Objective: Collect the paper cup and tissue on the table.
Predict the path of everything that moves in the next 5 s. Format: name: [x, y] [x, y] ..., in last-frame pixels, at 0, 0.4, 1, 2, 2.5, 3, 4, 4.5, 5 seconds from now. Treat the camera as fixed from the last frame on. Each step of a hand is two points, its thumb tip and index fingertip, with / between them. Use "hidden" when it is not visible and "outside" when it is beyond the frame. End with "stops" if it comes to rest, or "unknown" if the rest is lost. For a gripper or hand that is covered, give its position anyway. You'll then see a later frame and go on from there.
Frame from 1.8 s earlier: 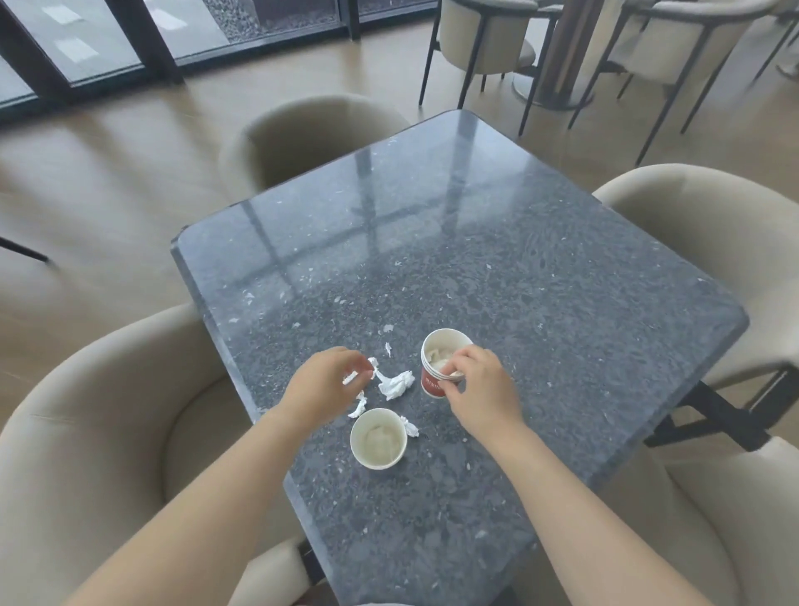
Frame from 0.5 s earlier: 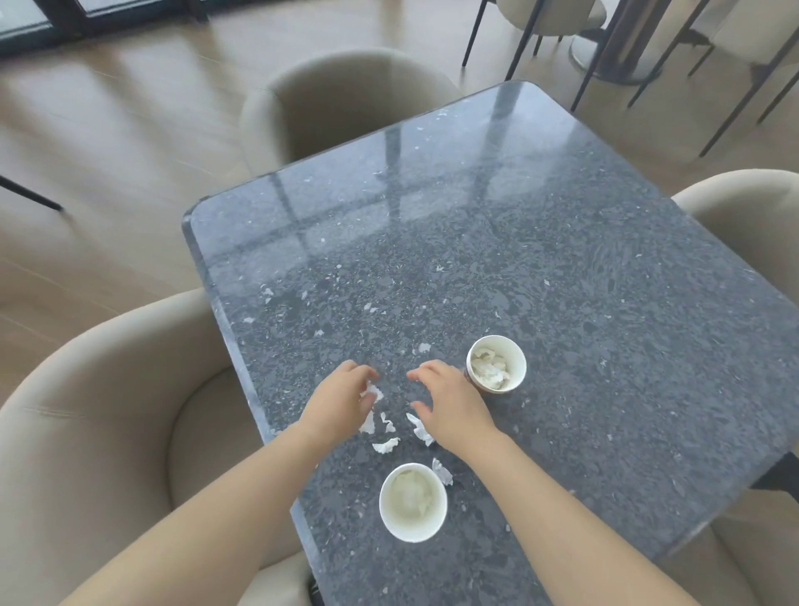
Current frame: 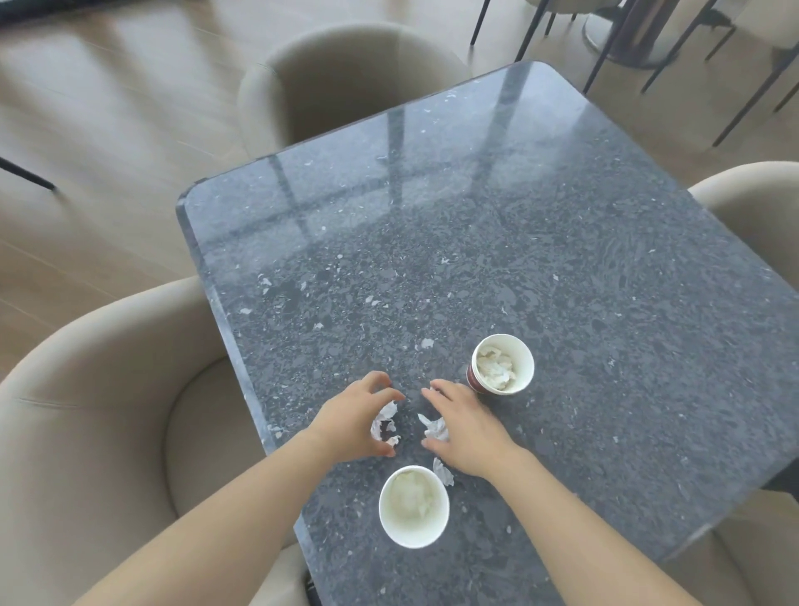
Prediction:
stack of red paper cups: [501, 365] [501, 365] [501, 365] [501, 365] [501, 365] [501, 365] [496, 364] [489, 374] [497, 413]
stack of red paper cups: [413, 506] [413, 506] [413, 506] [413, 506] [407, 420] [398, 401] [399, 400] [413, 401] [427, 435]
crumpled white tissue: [434, 427] [431, 430] [430, 485] [421, 508] hidden hidden hidden hidden hidden
torn white tissue scraps: [385, 422] [380, 437] [378, 444] hidden hidden hidden hidden hidden hidden
small white tissue wad: [443, 472] [443, 472] [443, 472] [443, 472] [443, 472] [436, 458] hidden hidden hidden
left hand: [396, 451]/[404, 395] [385, 425]/[395, 420] [392, 451]/[403, 433] [407, 487]/[427, 459] [383, 405]/[399, 386] [386, 403]/[386, 364] [416, 441]/[415, 413] [409, 411]/[417, 397] [419, 435]/[445, 412]
right hand: [422, 436]/[423, 383] [441, 428]/[429, 416] [433, 490]/[425, 477] [464, 503]/[457, 484] [456, 464]/[445, 447] [441, 457]/[428, 452] [487, 412]/[487, 374] [490, 400]/[482, 396] [509, 449]/[495, 415]

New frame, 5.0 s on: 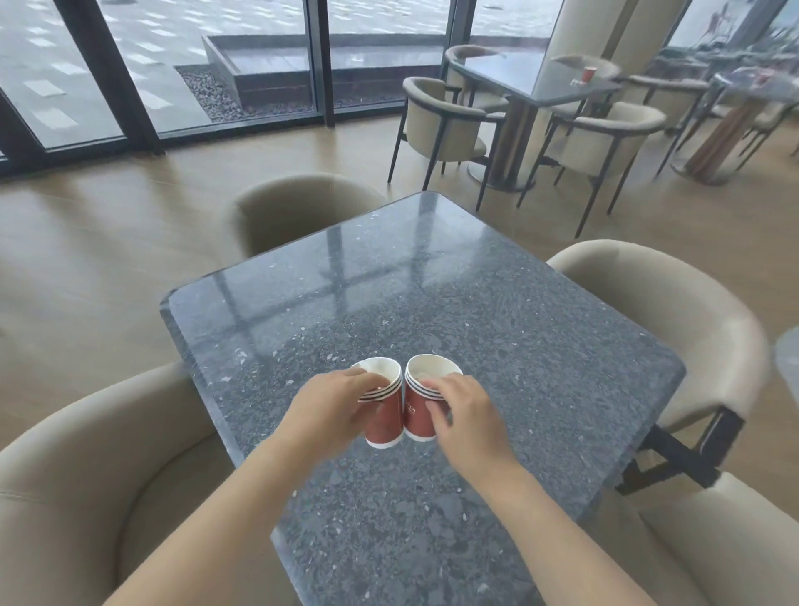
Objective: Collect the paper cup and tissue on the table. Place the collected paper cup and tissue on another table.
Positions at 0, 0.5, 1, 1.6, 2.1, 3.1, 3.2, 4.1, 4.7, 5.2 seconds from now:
stack of red paper cups: [428, 395] [483, 403] [658, 466] outside hidden hidden hidden outside outside outside
stack of red paper cups: [381, 400] [418, 401] [632, 522] hidden hidden hidden hidden outside outside outside
left hand: [375, 398]/[390, 384] [423, 400]/[446, 385] [617, 509]/[667, 481] unknown
right hand: [433, 401]/[421, 380] [483, 412]/[474, 391] [728, 527]/[720, 497] unknown

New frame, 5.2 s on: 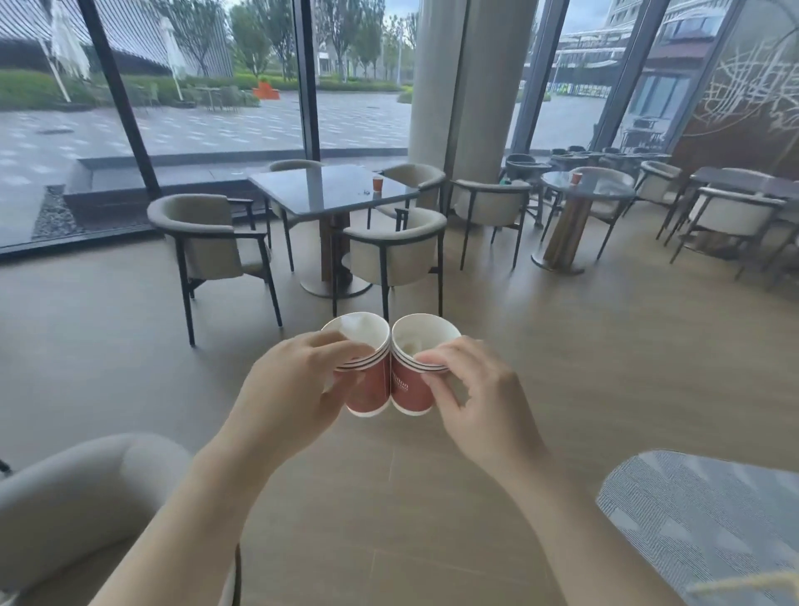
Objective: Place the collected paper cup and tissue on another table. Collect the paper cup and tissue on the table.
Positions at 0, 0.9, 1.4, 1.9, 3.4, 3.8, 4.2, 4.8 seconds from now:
stack of red paper cups: [419, 362] [530, 210] [514, 186] [520, 177] [458, 147] [440, 153] [416, 154] [392, 164]
stack of red paper cups: [362, 364] [502, 219] [494, 194] [502, 186] [448, 158] [433, 167] [408, 166] [392, 180]
left hand: [353, 376]/[372, 359] [506, 211]/[517, 206] [496, 185]/[503, 182] [504, 178]/[509, 175] [452, 150]/[454, 147] [437, 156]/[436, 154] [414, 157]/[413, 155] [395, 168]/[394, 170]
right hand: [430, 372]/[421, 361] [533, 215]/[530, 208] [517, 190]/[515, 184] [522, 180]/[520, 175] [460, 149]/[460, 147] [441, 153]/[440, 152] [418, 154]/[417, 152] [394, 164]/[393, 163]

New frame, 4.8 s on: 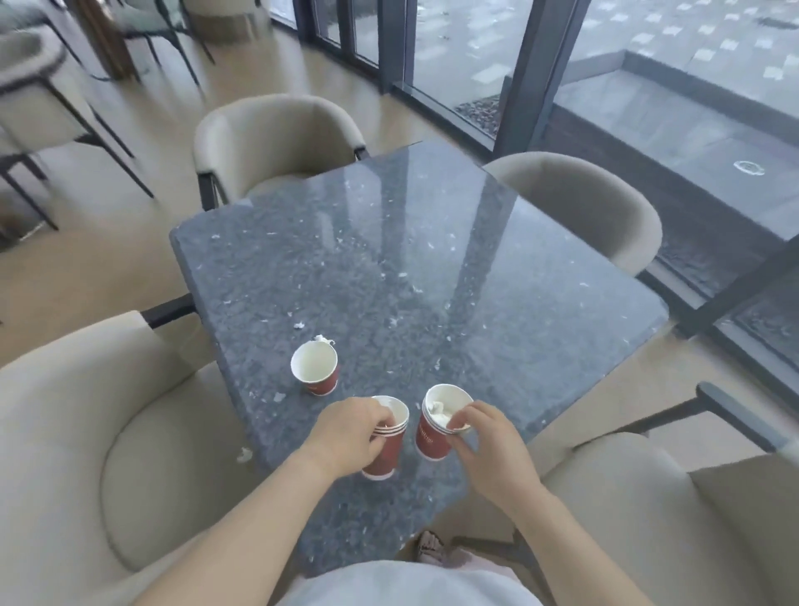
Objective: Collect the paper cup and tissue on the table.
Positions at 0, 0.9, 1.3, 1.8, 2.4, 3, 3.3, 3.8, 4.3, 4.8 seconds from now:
stack of red paper cups: [441, 420] [436, 364] stops
stack of red paper cups: [386, 435] [394, 377] [384, 379] stops
white tissue scrap: [245, 455] [245, 455] [245, 455] [245, 455] [245, 455] [245, 455] hidden hidden hidden [179, 365]
left hand: [378, 431]/[388, 428] [392, 396]/[400, 370] [376, 390]/[382, 367] [252, 405]/[260, 389] [168, 397]/[183, 383] [158, 407]/[172, 392] [148, 464]/[165, 441] [171, 476]/[181, 444] [153, 454]/[165, 422] [167, 396]/[167, 377]
right hand: [448, 434]/[451, 428] [439, 377]/[438, 374] [420, 374]/[420, 362] [281, 397]/[278, 388] [216, 398]/[216, 389] [177, 397]/[176, 393] [211, 447]/[209, 439] [229, 460]/[224, 452] [203, 429]/[193, 428] [173, 367]/[161, 361]

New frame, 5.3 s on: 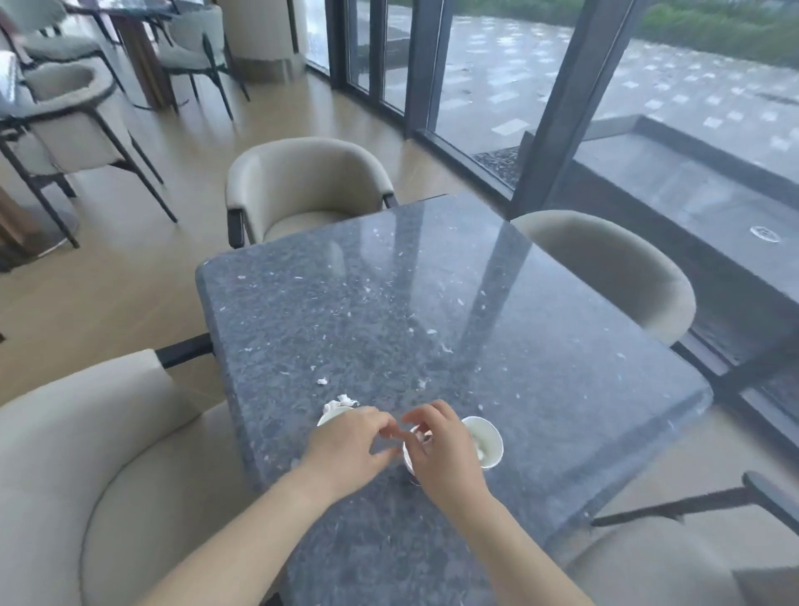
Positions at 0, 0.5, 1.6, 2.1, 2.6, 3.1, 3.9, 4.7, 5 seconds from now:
small crumpled white tissue: [331, 406] [331, 406] [331, 406] [331, 406] [331, 406] [331, 406] [331, 406] [313, 410] [322, 382]
small twisted white tissue: [346, 401] [346, 401] [346, 401] [346, 401] [346, 401] [345, 401] [358, 393] [374, 385] [376, 384]
left hand: [402, 443]/[399, 433] [423, 487]/[427, 464] [339, 386]/[351, 373] [316, 406]/[296, 369] [321, 407]/[296, 375] [323, 408]/[297, 374] [339, 414]/[340, 383] [316, 411]/[320, 408] [325, 385]/[326, 378]
right hand: [408, 434]/[401, 425] [472, 459]/[466, 444] [393, 393]/[387, 382] [358, 385]/[351, 365] [323, 384]/[323, 383] [330, 403]/[332, 405] [358, 401]/[358, 403] [373, 388]/[362, 387] [372, 385]/[369, 381]

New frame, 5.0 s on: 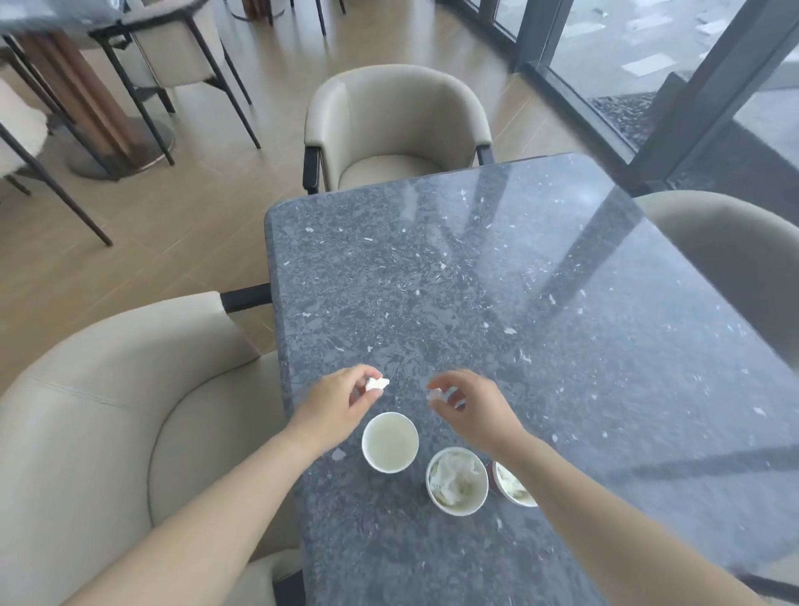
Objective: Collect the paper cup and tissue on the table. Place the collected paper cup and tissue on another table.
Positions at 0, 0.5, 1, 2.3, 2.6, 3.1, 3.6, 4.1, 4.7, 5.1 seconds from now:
stack of red paper cups: [513, 482] [513, 482] [513, 482] [513, 482] [521, 477] [526, 481] [560, 520] [606, 603] outside hidden
stack of red paper cups: [456, 481] [456, 481] [460, 481] [424, 446] [468, 455] [472, 468] [512, 498] [543, 571] outside hidden
single red paper cup: [390, 442] [390, 442] [390, 442] hidden hidden hidden [500, 533] outside outside hidden
left hand: [380, 388]/[381, 378] [452, 488]/[466, 457] [455, 500]/[458, 495] [423, 469]/[429, 419] [472, 485]/[468, 445] [466, 500]/[472, 484] [507, 511]/[507, 498] [532, 596]/[554, 579] outside unknown
right hand: [433, 397]/[429, 391] [478, 485]/[477, 468] [509, 491]/[502, 487] [446, 461]/[440, 438] [510, 484]/[510, 453] [542, 523]/[525, 505] [581, 540]/[569, 536] outside/[610, 601] outside unknown

